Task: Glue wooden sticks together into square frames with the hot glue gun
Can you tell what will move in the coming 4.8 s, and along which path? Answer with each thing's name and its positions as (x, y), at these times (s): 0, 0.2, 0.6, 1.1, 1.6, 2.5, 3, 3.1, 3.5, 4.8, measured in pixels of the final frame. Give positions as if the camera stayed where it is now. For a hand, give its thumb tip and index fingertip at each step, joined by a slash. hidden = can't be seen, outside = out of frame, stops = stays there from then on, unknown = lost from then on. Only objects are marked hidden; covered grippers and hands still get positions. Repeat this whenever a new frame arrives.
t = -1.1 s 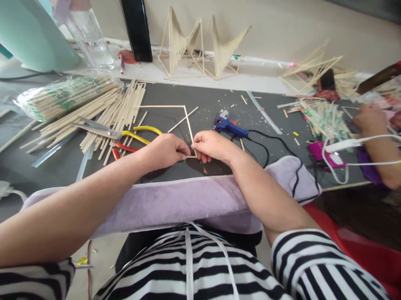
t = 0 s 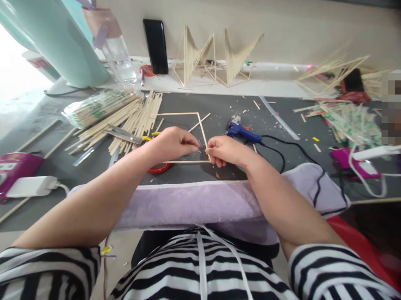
wooden stick: (185, 162) (185, 162) (185, 162) (185, 162) (185, 162) (185, 162) (193, 153) (194, 153) (201, 153) (204, 152)
L-shaped glued stick frame: (198, 114) (199, 112) (206, 104) (209, 106) (206, 109) (210, 110) (209, 118) stops
red and yellow scissors: (140, 140) (140, 140) (142, 150) (121, 131) (101, 131) stops
thin wooden stick: (199, 123) (199, 123) (199, 123) (199, 123) (199, 123) (161, 107) (163, 108) (165, 113) stops
left hand: (194, 149)/(198, 149) (168, 136)/(173, 135) (156, 142)/(166, 133) (127, 116)/(141, 110) (209, 160)/(209, 154) (167, 124)/(167, 119) (173, 131)/(176, 129) (186, 138)/(188, 137) (196, 149)/(197, 152) (201, 155)/(201, 155)
right hand: (205, 153)/(208, 155) (209, 153)/(212, 155) (217, 147)/(224, 151) (218, 146)/(221, 150) (215, 147)/(218, 151) (216, 148)/(218, 151) (213, 149)/(220, 154) (214, 148)/(219, 153) (218, 148)/(220, 147) (221, 153)/(221, 152)

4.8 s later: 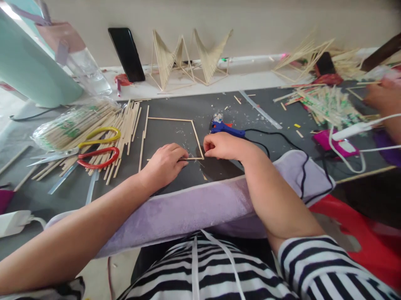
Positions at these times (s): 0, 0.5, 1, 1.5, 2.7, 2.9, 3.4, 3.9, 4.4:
wooden stick: (186, 158) (187, 159) (188, 159) (191, 159) (197, 159) stops
left hand: (187, 160)/(187, 160) (184, 158)/(188, 160) (184, 158)/(190, 159) (186, 158)/(194, 158) stops
right hand: (208, 155)/(208, 153) (206, 159)/(199, 148) (205, 158)/(198, 142) stops

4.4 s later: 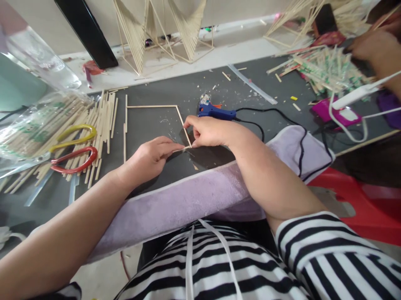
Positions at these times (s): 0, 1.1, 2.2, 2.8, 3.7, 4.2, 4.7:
wooden stick: (185, 148) (174, 136) (166, 144) (159, 135) (146, 154) (146, 153) (145, 151)
left hand: (170, 152)/(184, 148) (162, 142)/(174, 137) (155, 147)/(171, 145) (159, 138)/(164, 138) (160, 144)/(165, 143) (160, 143)/(164, 140) (156, 139)/(160, 137)
right hand: (193, 146)/(183, 131) (185, 133)/(187, 139) (184, 143)/(187, 153) (169, 130)/(174, 135) (230, 69)/(231, 95) (240, 61)/(232, 49) (216, 118)/(213, 100)

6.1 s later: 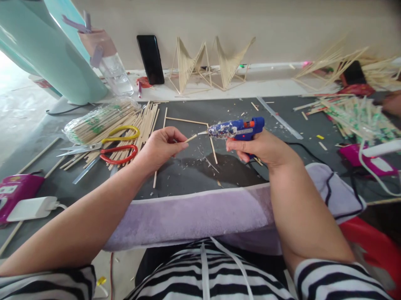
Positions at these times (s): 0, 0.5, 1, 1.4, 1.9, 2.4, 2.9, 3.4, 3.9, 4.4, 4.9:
right hand: (227, 145)/(231, 147) (226, 148)/(229, 146) (226, 148)/(232, 147) (226, 147)/(232, 146) (226, 147)/(231, 145) (224, 147)/(229, 144) (224, 147)/(229, 145) (222, 149)/(226, 146) (223, 149)/(229, 147) (224, 146)/(228, 144) (226, 138)/(230, 138)

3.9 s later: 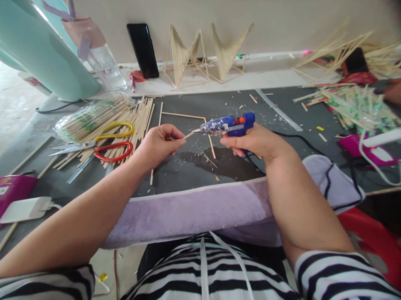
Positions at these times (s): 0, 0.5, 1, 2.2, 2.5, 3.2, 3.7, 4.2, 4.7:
wooden stick: (177, 144) (172, 147) (171, 146) (185, 153) (185, 154) (185, 154) (185, 156) stops
blue hot glue gun: (230, 125) (232, 123) (238, 115) (229, 127) stops
left hand: (186, 143)/(183, 141) (186, 138)/(180, 138) (184, 135)/(182, 138) (201, 155)/(205, 156) (201, 156)/(205, 157) (200, 156)/(205, 158) (202, 157)/(205, 158) stops
right hand: (220, 143)/(226, 141) (221, 140)/(225, 138) (223, 131)/(228, 131) (217, 150)/(217, 151) (215, 155)/(215, 155) stops

